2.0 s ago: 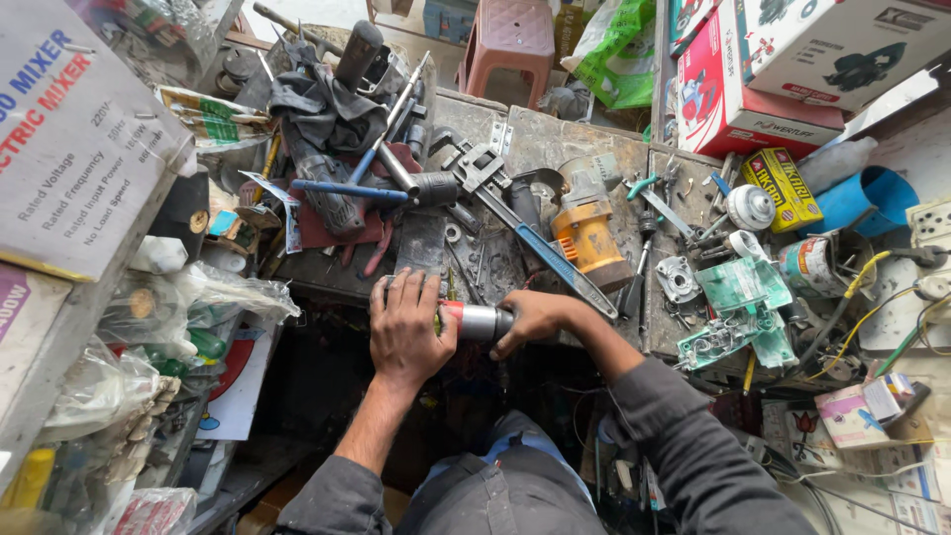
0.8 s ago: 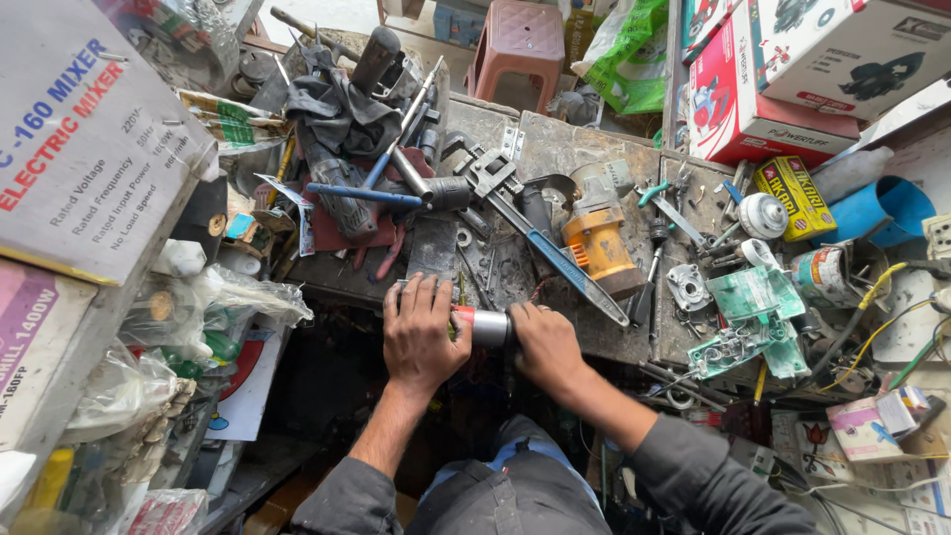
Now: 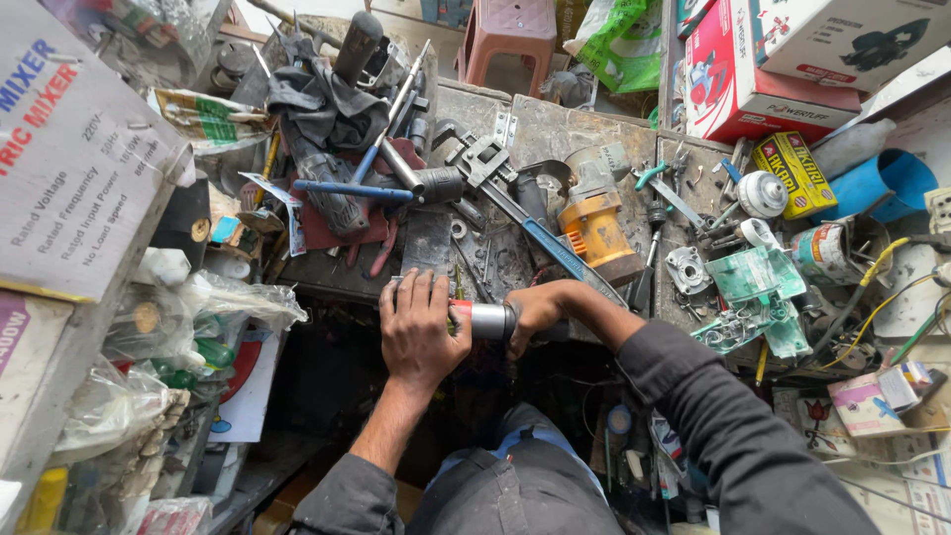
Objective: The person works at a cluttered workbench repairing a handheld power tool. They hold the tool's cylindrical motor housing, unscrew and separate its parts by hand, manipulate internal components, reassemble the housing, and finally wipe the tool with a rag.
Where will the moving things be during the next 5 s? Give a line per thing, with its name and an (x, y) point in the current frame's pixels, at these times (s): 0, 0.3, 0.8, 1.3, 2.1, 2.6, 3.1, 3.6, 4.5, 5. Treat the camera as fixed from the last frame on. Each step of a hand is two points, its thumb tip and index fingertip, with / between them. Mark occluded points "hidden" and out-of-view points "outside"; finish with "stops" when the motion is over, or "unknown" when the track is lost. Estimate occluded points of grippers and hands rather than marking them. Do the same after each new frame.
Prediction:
cylindrical power tool housing: (484, 321) (480, 319) (484, 319) (485, 320) (483, 316) (484, 322) (479, 323) (432, 329) stops
grey rag: (327, 108) (327, 108) (327, 108) (327, 108) (327, 108) (327, 108) (327, 108) (341, 108) (532, 331) (519, 339)
left hand: (454, 307)/(440, 276) (455, 309)/(441, 277) (453, 311)/(440, 278) (454, 309)/(440, 277) (454, 311)/(440, 278) (451, 308)/(439, 275) (430, 233)/(410, 209) (318, 98)/(305, 89) (557, 345)/(516, 314) (497, 318)/(499, 333)
right hand: (518, 352)/(518, 336) (514, 336)/(510, 306) (514, 330)/(514, 308) (515, 340)/(518, 318) (518, 340)/(520, 317) (512, 340)/(513, 306) (515, 338)/(508, 296) (618, 351)/(624, 320) (551, 347)/(497, 331) (511, 390)/(501, 365)

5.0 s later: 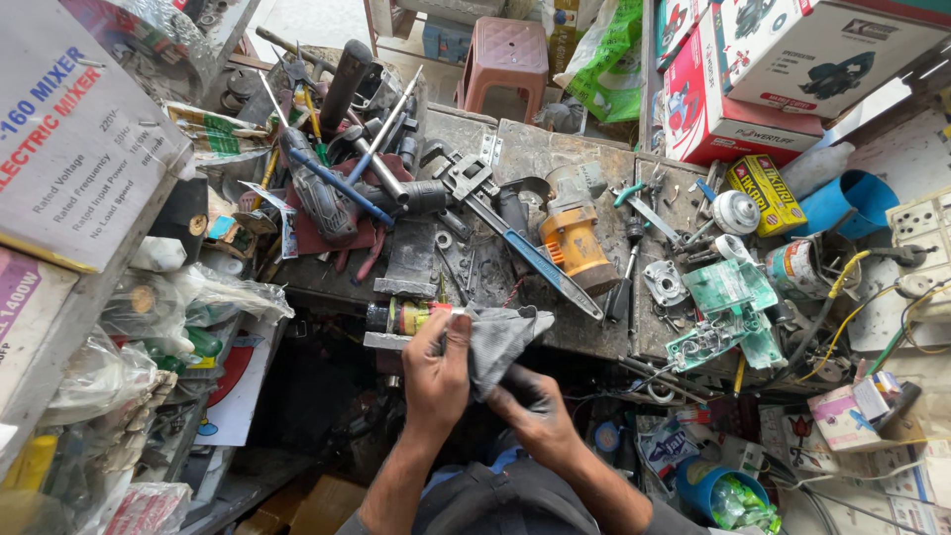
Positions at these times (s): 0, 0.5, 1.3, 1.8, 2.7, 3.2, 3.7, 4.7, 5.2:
cylindrical power tool housing: (416, 320) (416, 320) (438, 313) (440, 314) (446, 313) (445, 315) (425, 293) stops
grey rag: (498, 342) (615, 328) (468, 345) (494, 328) (500, 312) (513, 362) (544, 323) (492, 340) (245, 127)
left hand: (475, 320)/(478, 335) (453, 325)/(450, 289) (424, 290)/(418, 289) (435, 292)/(411, 283) (448, 305)/(419, 289) (452, 306)/(415, 287) (566, 389)/(540, 329) (457, 318)/(492, 316) (309, 89)/(280, 96)
right hand: (493, 397)/(485, 373) (603, 344)/(603, 329) (494, 350)/(498, 330) (496, 310)/(498, 321) (499, 344)/(506, 347) (490, 333)/(497, 335) (616, 340)/(543, 322) (461, 369)/(455, 340) (544, 295)/(540, 250)

